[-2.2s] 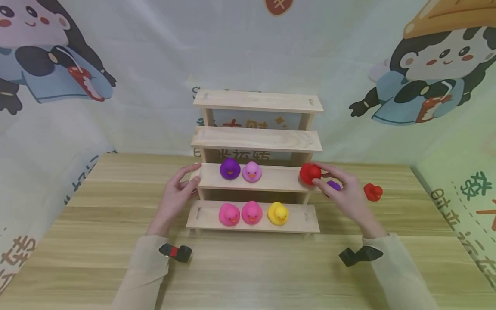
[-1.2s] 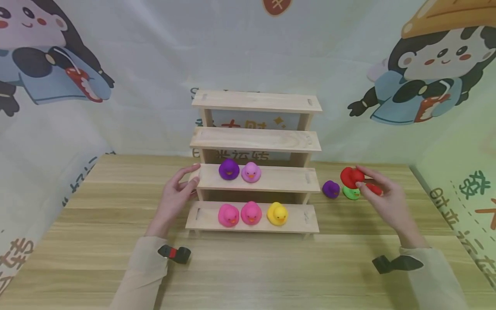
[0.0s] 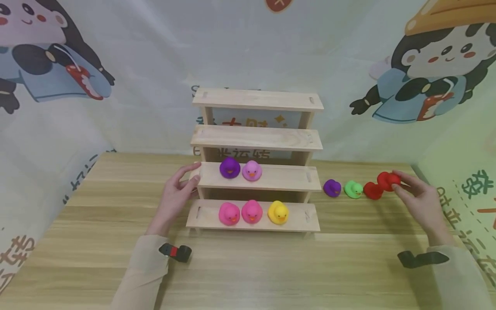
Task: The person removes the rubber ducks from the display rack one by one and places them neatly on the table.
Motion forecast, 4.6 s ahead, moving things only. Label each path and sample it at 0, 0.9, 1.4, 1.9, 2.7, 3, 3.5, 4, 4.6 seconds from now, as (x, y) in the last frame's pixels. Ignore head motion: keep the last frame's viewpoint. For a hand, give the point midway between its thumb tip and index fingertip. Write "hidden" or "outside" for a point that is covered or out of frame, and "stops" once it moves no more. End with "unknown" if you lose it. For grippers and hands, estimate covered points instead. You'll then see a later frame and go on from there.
red rubber duck: (388, 181) (394, 186) (392, 191) stops
right hand: (375, 176) (379, 179) (381, 184) (383, 184) (375, 175) (362, 173) (342, 171) (316, 171) (283, 169)

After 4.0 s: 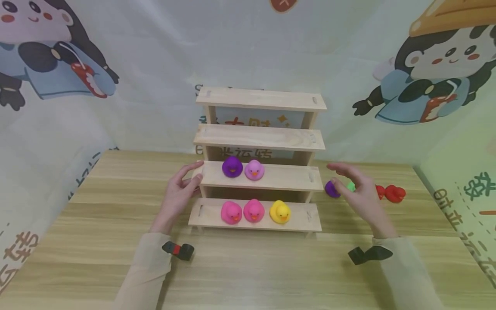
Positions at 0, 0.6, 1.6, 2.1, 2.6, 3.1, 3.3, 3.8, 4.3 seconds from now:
light pink rubber duck: (254, 171) (254, 171) (253, 170) (256, 172) (271, 169) (288, 169) (296, 169) (313, 168) (327, 171)
right hand: (319, 172) (286, 169) (249, 167) (249, 169) (264, 167) (280, 167) (288, 167) (303, 166) (316, 169)

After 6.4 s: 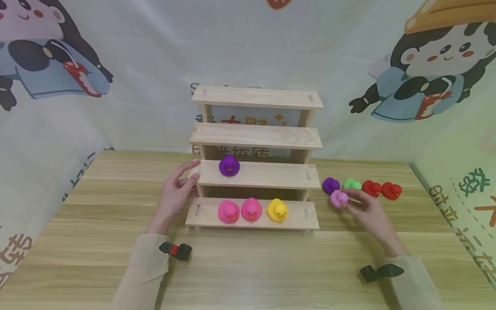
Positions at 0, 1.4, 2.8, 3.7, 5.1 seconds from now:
right hand: (330, 194) (328, 194) (299, 169) (267, 163) (223, 165)

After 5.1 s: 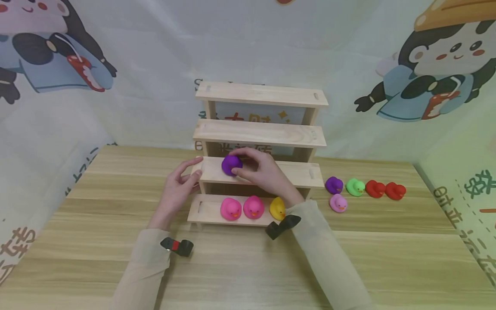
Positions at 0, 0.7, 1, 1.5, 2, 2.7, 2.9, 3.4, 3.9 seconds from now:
purple rubber duck: (232, 165) (238, 167) (243, 167) (252, 168) (267, 166) (287, 168) (292, 169) (307, 172) (324, 172)
right hand: (226, 163) (233, 164) (237, 163) (246, 164) (259, 162) (279, 164) (285, 165) (298, 168) (315, 168)

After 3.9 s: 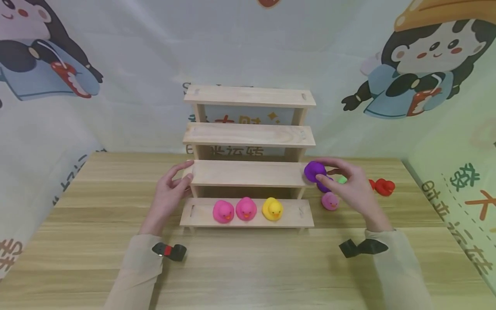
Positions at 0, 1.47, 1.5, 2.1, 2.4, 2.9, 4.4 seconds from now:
purple rubber duck: (315, 171) (353, 189) (353, 190) (354, 198) (353, 201) stops
left hand: (191, 166) (192, 166) (191, 166) (192, 166) (192, 166) (192, 167) (181, 172)
right hand: (306, 168) (343, 185) (343, 186) (343, 194) (341, 196) (341, 197) (318, 193)

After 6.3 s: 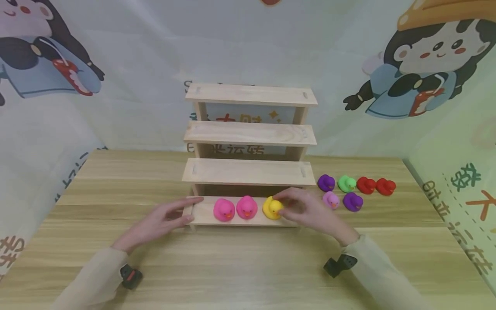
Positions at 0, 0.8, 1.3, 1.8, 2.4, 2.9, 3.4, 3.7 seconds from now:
yellow rubber duck: (272, 208) (272, 208) (283, 206) (294, 204) (308, 203) (320, 204) (333, 205) (342, 203)
right hand: (268, 203) (269, 204) (278, 201) (288, 200) (302, 200) (314, 202) (324, 200) (334, 199)

